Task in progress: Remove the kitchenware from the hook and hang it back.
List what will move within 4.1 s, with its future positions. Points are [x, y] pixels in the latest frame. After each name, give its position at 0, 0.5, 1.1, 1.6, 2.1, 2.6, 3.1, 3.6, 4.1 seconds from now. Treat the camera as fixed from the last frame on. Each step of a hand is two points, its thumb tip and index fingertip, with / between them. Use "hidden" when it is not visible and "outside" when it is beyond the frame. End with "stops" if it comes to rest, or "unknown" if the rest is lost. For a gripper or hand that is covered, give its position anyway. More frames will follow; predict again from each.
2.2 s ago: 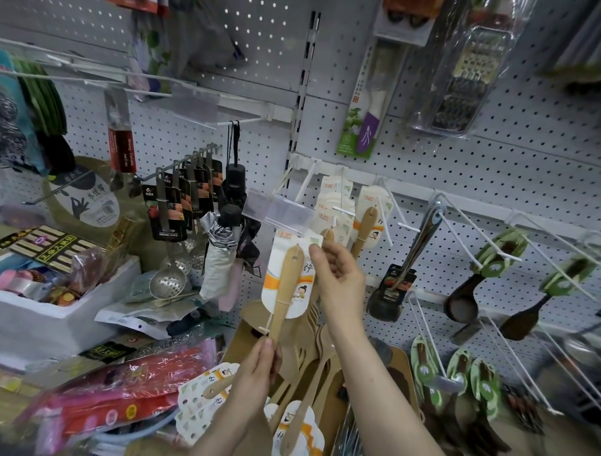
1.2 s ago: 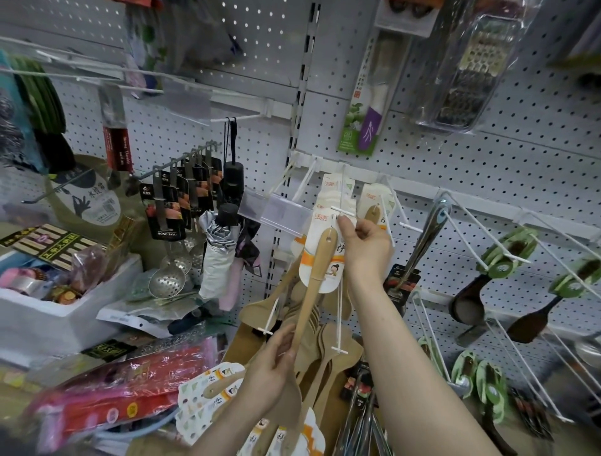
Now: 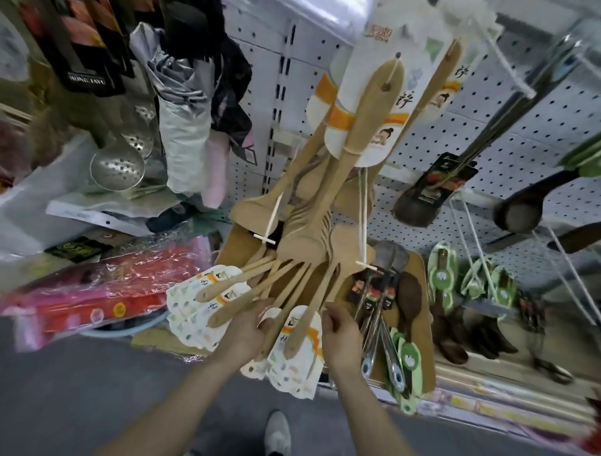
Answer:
bunch of carded wooden spatulas: [305, 315] [308, 312] [326, 311] [355, 356] outside [346, 449] outside outside outside
left hand: [270, 315]/[275, 296] [300, 297]/[293, 274] [315, 297]/[326, 295] [314, 342]/[340, 309] [327, 449]/[328, 416] [336, 437]/[324, 403] [355, 407]/[360, 398] outside/[369, 427] outside/[356, 419]
right hand: [329, 314]/[323, 304] [314, 295]/[323, 297] [315, 288]/[329, 286] [334, 364]/[348, 339] outside/[367, 431] [350, 362]/[331, 320] [307, 370]/[385, 327] [338, 372]/[328, 353] [413, 318]/[425, 308]

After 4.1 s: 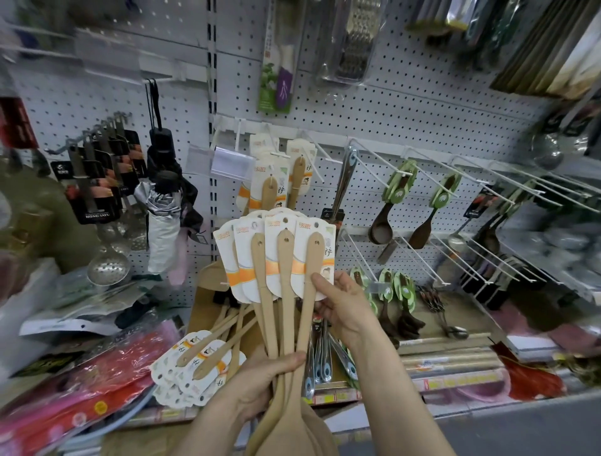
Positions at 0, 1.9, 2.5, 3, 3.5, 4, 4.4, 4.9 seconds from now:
bunch of carded wooden spatulas: [285, 338] [250, 289] [257, 267] [267, 266] [280, 278] [270, 298] [248, 297] [249, 282]
wooden spatula with white card: [302, 338] [362, 236] [357, 217] [345, 217] [359, 199] [354, 180] stops
wooden spatula with white card: hidden hidden hidden hidden hidden [305, 283] [312, 281] [331, 262]
left hand: [309, 365]/[305, 346] [291, 291]/[268, 297] [288, 282]/[283, 273] [310, 270]/[284, 279] [306, 273]/[290, 281] [305, 300]/[283, 297] [263, 297]/[267, 310] [268, 280]/[264, 295]
right hand: [310, 278]/[316, 275] [332, 231]/[333, 227] [323, 222]/[325, 218] [314, 199]/[318, 194] [312, 200]/[308, 204] [276, 223]/[284, 221] [296, 208]/[302, 200] [318, 198]/[317, 195]

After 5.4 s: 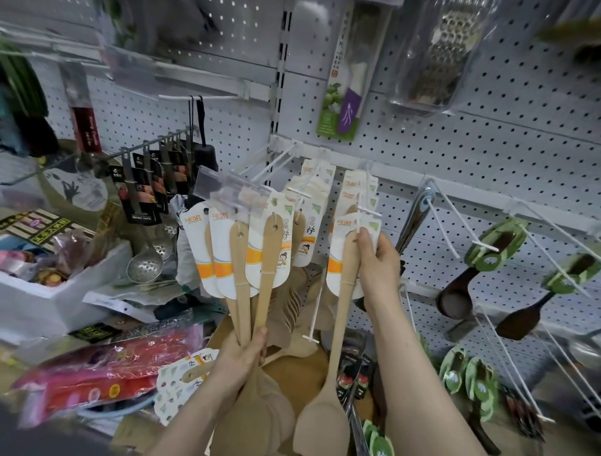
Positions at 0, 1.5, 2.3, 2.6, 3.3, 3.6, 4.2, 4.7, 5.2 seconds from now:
bunch of carded wooden spatulas: [247, 324] [246, 337] [240, 333] [241, 330] [241, 328] [244, 339] [239, 340] [234, 335] [230, 333]
wooden spatula with white card: [341, 324] [347, 208] [347, 208] hidden hidden hidden hidden hidden hidden
wooden spatula with white card: hidden [302, 339] [334, 345] [344, 325] [339, 254] [350, 215] [350, 215] [350, 215] hidden
wooden spatula with white card: hidden hidden hidden hidden hidden [259, 337] [313, 348] [331, 343] [341, 270]
left hand: [267, 323]/[264, 345] [256, 341]/[257, 358] [236, 324]/[262, 340] [239, 324]/[261, 339] [241, 318]/[262, 342] [257, 338]/[260, 360] [250, 337]/[254, 359] [233, 328]/[250, 350] [217, 327]/[251, 344]
right hand: [363, 228]/[355, 231] [335, 256]/[341, 245] [356, 259]/[359, 255] [361, 245]/[365, 241] [337, 246]/[342, 247] [288, 259]/[299, 254] [362, 244]/[354, 255] [372, 238]/[362, 244] [368, 219]/[371, 226]

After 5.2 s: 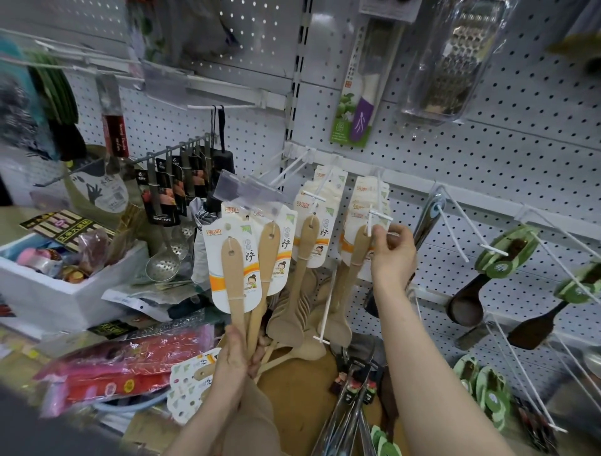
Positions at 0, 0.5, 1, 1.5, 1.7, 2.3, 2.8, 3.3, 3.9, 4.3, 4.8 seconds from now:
bunch of carded wooden spatulas: [245, 329] [259, 335] [272, 351] [252, 325] [252, 323] [246, 319] [250, 316] [276, 329] hidden hidden hidden
wooden spatula with white card: hidden hidden [294, 310] [328, 344] [341, 327] [318, 309] [336, 276] [362, 217] [362, 217] [362, 217] hidden
wooden spatula with white card: hidden hidden hidden hidden hidden hidden hidden [286, 330] [336, 332] [353, 320] [344, 284]
left hand: [234, 322]/[264, 342] [254, 334]/[278, 355] [273, 350]/[289, 355] [247, 328]/[262, 355] [244, 322]/[260, 354] [245, 323]/[255, 350] [247, 322]/[264, 343] [278, 341]/[292, 359] [270, 329]/[286, 340] [269, 327]/[286, 338] [274, 329]/[291, 335]
right hand: [379, 224]/[383, 231] [306, 257]/[307, 256] [295, 272]/[305, 281] [372, 257]/[368, 256] [381, 252]/[377, 249] [374, 244]/[371, 246] [379, 231]/[378, 236] [316, 255]/[314, 255] [375, 247]/[374, 255] [379, 246]/[376, 253] [374, 239]/[386, 246]

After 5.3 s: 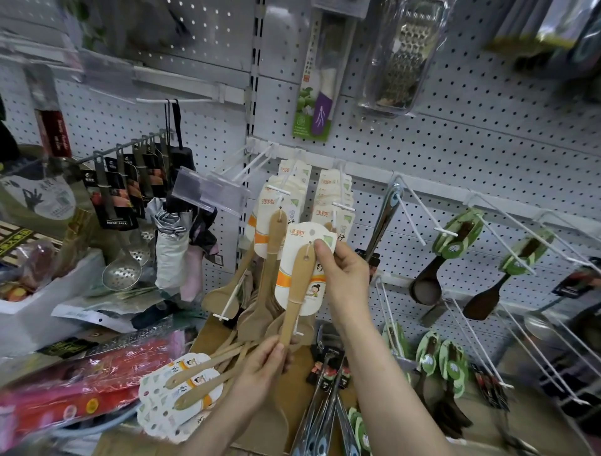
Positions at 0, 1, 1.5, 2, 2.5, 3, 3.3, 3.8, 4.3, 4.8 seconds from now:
bunch of carded wooden spatulas: [199, 378] [199, 378] [199, 378] [199, 378] [168, 340] [190, 345] [194, 348] [211, 379] [204, 434] outside
wooden spatula with white card: [287, 329] [321, 299] [315, 275] stops
left hand: [283, 347]/[297, 348] [297, 345]/[305, 325] [242, 355]/[249, 336] [187, 393]/[195, 374] [214, 358]/[215, 344] [223, 359]/[219, 363] [230, 375]/[225, 385] [227, 426]/[240, 425] outside/[235, 435] outside
right hand: [318, 244]/[312, 242] [348, 220]/[340, 228] [334, 260]/[340, 266] [260, 363]/[250, 370] [236, 367]/[237, 371] [234, 369]/[230, 371] [234, 374]/[235, 373] [228, 414]/[247, 404] outside/[234, 454] outside

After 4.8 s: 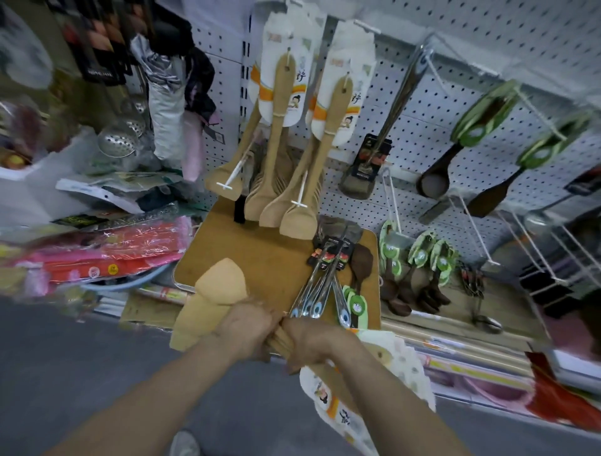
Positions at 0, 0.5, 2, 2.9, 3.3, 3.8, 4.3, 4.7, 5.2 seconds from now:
bunch of carded wooden spatulas: [286, 343] [298, 337] [253, 281] [204, 211] [224, 189] [217, 198] [201, 203] [209, 208] [220, 210]
wooden spatula with white card: hidden hidden [265, 310] [305, 210] [324, 175] [330, 166] [323, 130] [318, 150] [313, 133]
left hand: [264, 368]/[269, 327] [286, 358]/[275, 338] [286, 262]/[282, 249] [234, 207]/[224, 200] [246, 195]/[233, 180] [241, 203]/[224, 190] [232, 199]/[219, 198] [237, 214]/[226, 207] [256, 221]/[242, 202]
right hand: [289, 371]/[283, 339] [297, 330]/[288, 318] [270, 222]/[296, 203] [334, 141]/[351, 133] [340, 117]/[352, 112] [339, 112]/[352, 104] [329, 122]/[354, 119] [313, 167]/[333, 151] [195, 169]/[236, 134]

